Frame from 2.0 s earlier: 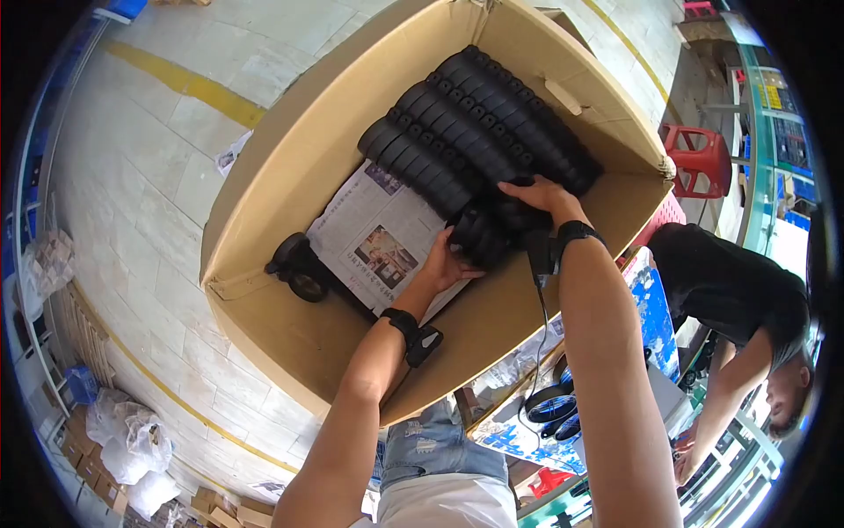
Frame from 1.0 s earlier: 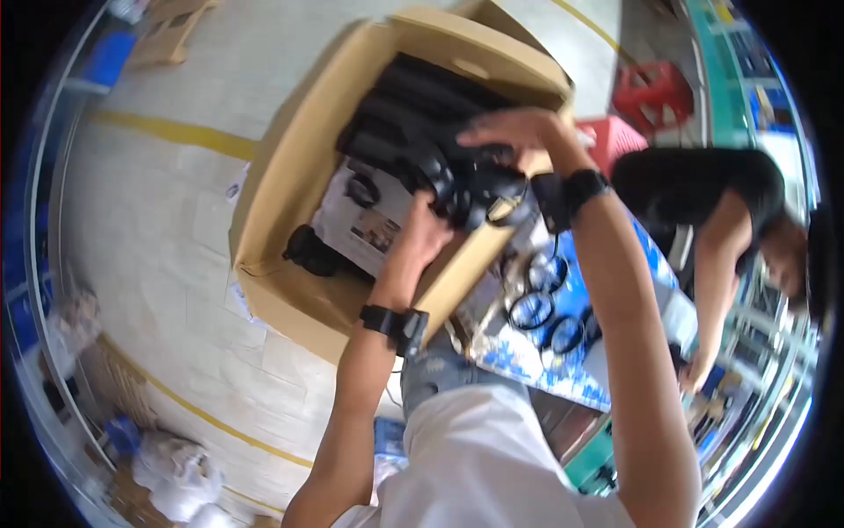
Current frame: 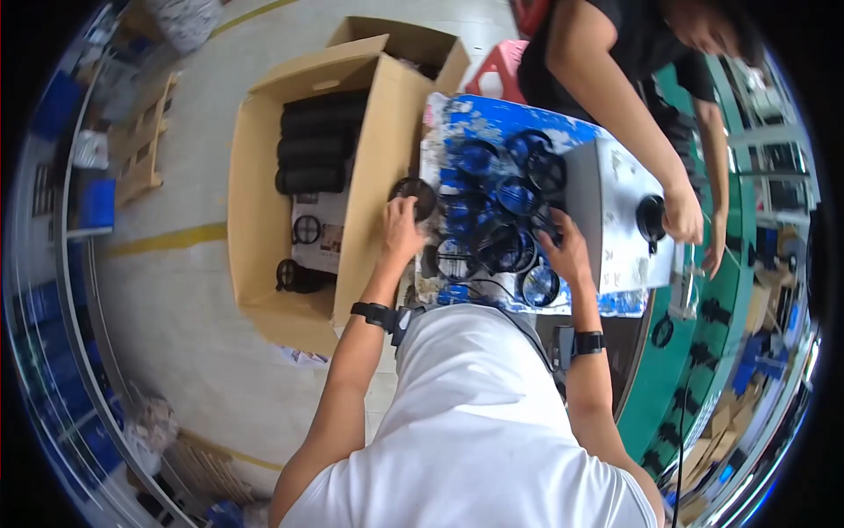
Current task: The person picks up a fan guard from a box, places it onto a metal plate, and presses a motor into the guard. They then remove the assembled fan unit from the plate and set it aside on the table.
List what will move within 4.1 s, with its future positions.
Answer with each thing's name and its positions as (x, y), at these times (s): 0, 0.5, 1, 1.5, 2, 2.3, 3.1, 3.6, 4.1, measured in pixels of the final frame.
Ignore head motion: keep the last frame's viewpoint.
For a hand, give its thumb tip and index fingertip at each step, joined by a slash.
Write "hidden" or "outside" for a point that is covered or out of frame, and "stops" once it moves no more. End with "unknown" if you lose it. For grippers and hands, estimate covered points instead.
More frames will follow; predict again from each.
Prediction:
round black fan guard: (413, 199) (454, 133) stops
round black fan guard: hidden hidden (603, 275) (647, 279) (659, 271) (655, 227) (652, 217) (659, 224) (645, 211)
left hand: (416, 227)/(413, 198) (437, 245)/(452, 219) (559, 258)/(555, 226) (627, 255)/(625, 241) (642, 264)/(642, 242) (636, 226)/(637, 205) (634, 234)/(634, 181) (633, 238)/(643, 206) (620, 230)/(625, 221)
right hand: (543, 234)/(555, 212) (555, 266)/(558, 247) (605, 270)/(605, 259) (662, 286)/(668, 254) (643, 263)/(647, 260) (639, 228)/(648, 218) (715, 266)/(708, 255) (685, 221)/(686, 210) (635, 190)/(633, 188)

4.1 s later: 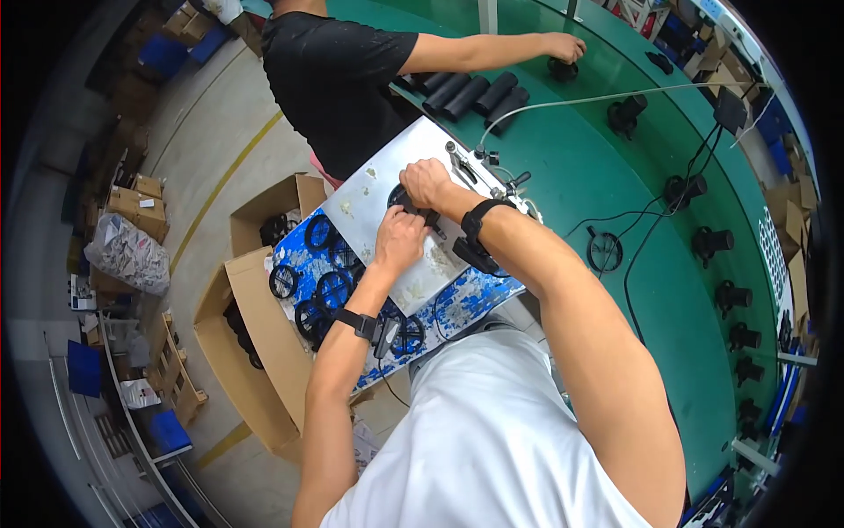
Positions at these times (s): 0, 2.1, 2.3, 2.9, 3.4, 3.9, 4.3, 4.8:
round black fan guard: (411, 205) (337, 84) stops
round black fan guard: hidden (423, 298) (432, 299) (432, 272) (432, 269) (431, 264) (427, 236) (418, 197)
left hand: (424, 235)/(422, 224) (383, 302)/(387, 288) (409, 298)/(406, 289) (432, 275)/(415, 258) (430, 274)/(414, 256) (433, 270)/(419, 253) (418, 241)/(407, 228) (429, 210)/(397, 184)
right hand: (411, 188)/(413, 187) (426, 299)/(427, 293) (437, 298)/(433, 284) (436, 275)/(438, 252) (435, 272)/(434, 253) (434, 270)/(433, 250) (433, 236)/(425, 209) (431, 181)/(421, 171)

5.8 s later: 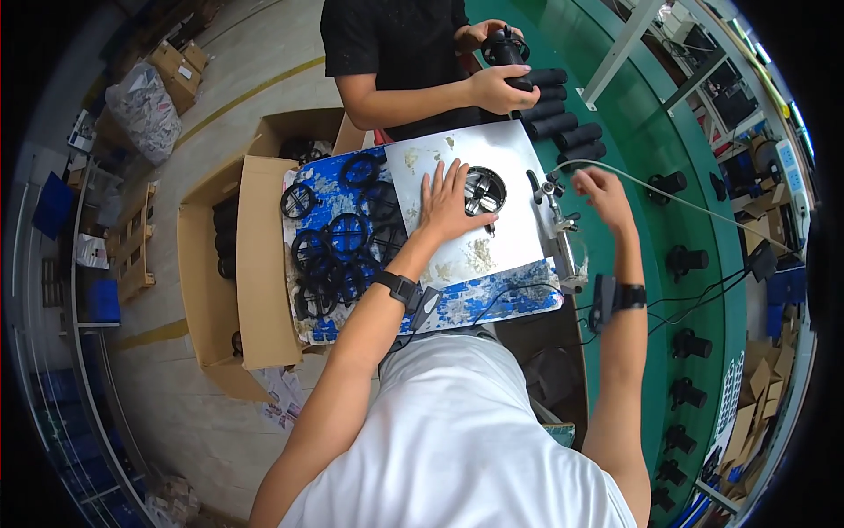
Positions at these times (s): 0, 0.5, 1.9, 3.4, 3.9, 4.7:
round black fan guard: hidden hidden hidden (465, 248) (527, 273) (531, 274)
left hand: (494, 220)/(463, 165) (494, 215)/(479, 172) (330, 271)/(315, 262) (455, 238)/(457, 237) (536, 249)/(531, 251) (532, 238)/(525, 250)
right hand: (577, 174)/(574, 185) (579, 172)/(580, 170) (504, 260)/(504, 258) (474, 252)/(477, 237) (539, 276)/(544, 267) (534, 285)/(542, 276)

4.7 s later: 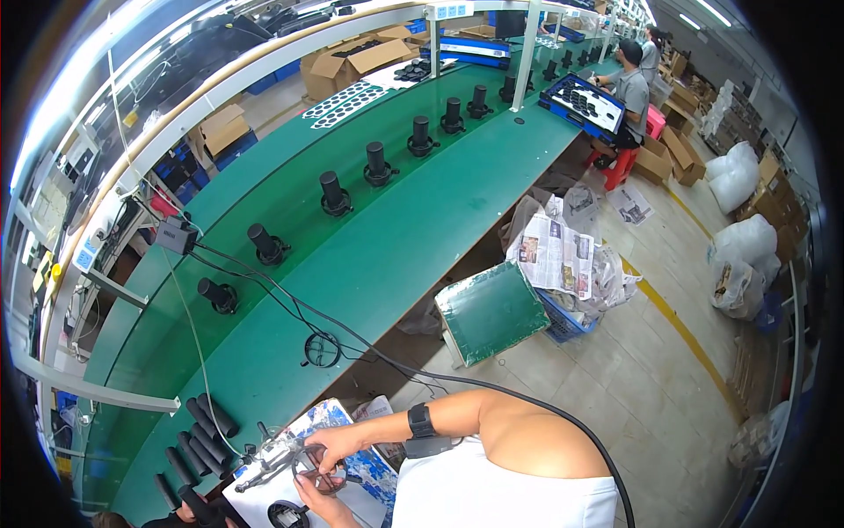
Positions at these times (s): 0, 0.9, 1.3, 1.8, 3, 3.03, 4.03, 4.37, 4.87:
round black fan guard: (319, 469) (346, 487) (342, 499) stops
left hand: (294, 480)/(307, 473) (349, 489)/(339, 493) (342, 500)/(336, 505) (340, 500)/(338, 506) (341, 498)/(338, 504) (340, 499)/(337, 504) (338, 500)/(332, 504) (340, 499)/(334, 503) (345, 505)/(337, 509)
right hand: (323, 473)/(314, 464) (349, 486)/(341, 479) (342, 497)/(332, 488) (339, 497)/(330, 489) (339, 497)/(332, 492) (338, 497)/(332, 491) (336, 496)/(329, 491) (339, 495)/(331, 490) (354, 513)/(337, 496)

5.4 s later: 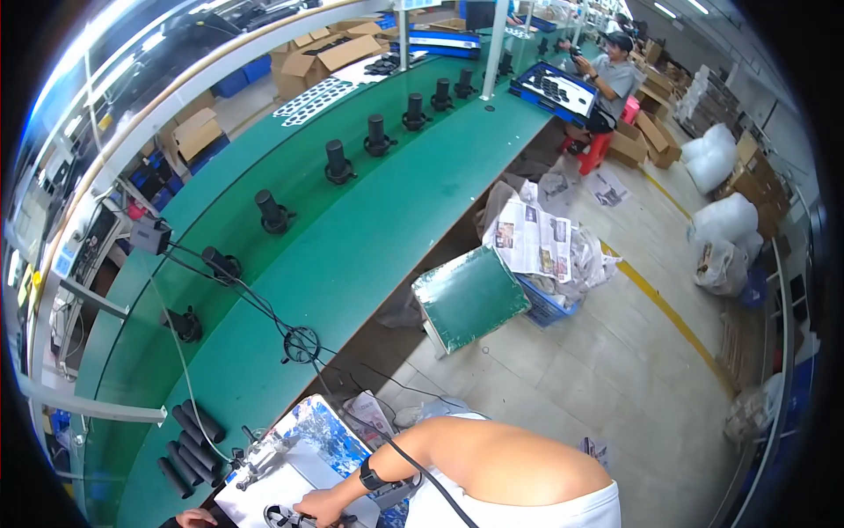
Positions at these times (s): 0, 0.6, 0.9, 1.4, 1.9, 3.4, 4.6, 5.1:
round black fan guard: (301, 519) (275, 523) (271, 522) (278, 520) (281, 521) (284, 511) stops
left hand: outside (206, 520)/(200, 515) (201, 518)/(194, 513) (198, 512)/(189, 506) (202, 516)/(192, 508) (303, 506)/outside outside outside
right hand: (320, 526)/(304, 513) (279, 521)/(265, 514) (273, 519)/(261, 514) (274, 518)/(255, 514) (291, 521)/(262, 507) (262, 412)/(252, 420) (257, 506)/(244, 502) (303, 364)/(323, 360)

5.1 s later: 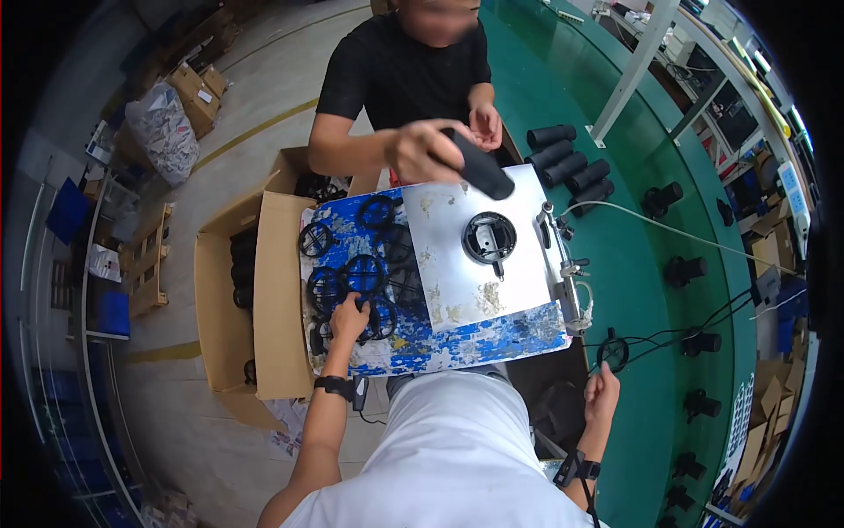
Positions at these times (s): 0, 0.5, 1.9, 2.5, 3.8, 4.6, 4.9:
round black fan guard: (373, 318) (372, 314) (443, 322) (468, 332) (498, 242) (487, 236) (492, 235)
left hand: (366, 304)/(356, 299) (384, 325)/(368, 299) (433, 304)/(446, 299) (439, 323)/(450, 325) (491, 248)/(488, 222) (496, 265)/(463, 213) (500, 263)/(469, 213)
right hand: (608, 364)/(601, 386) (511, 365)/(507, 370) (491, 337)/(464, 317) (467, 332)/(477, 320) (498, 245)/(509, 227) (557, 248)/(552, 241) (584, 255)/(580, 258)

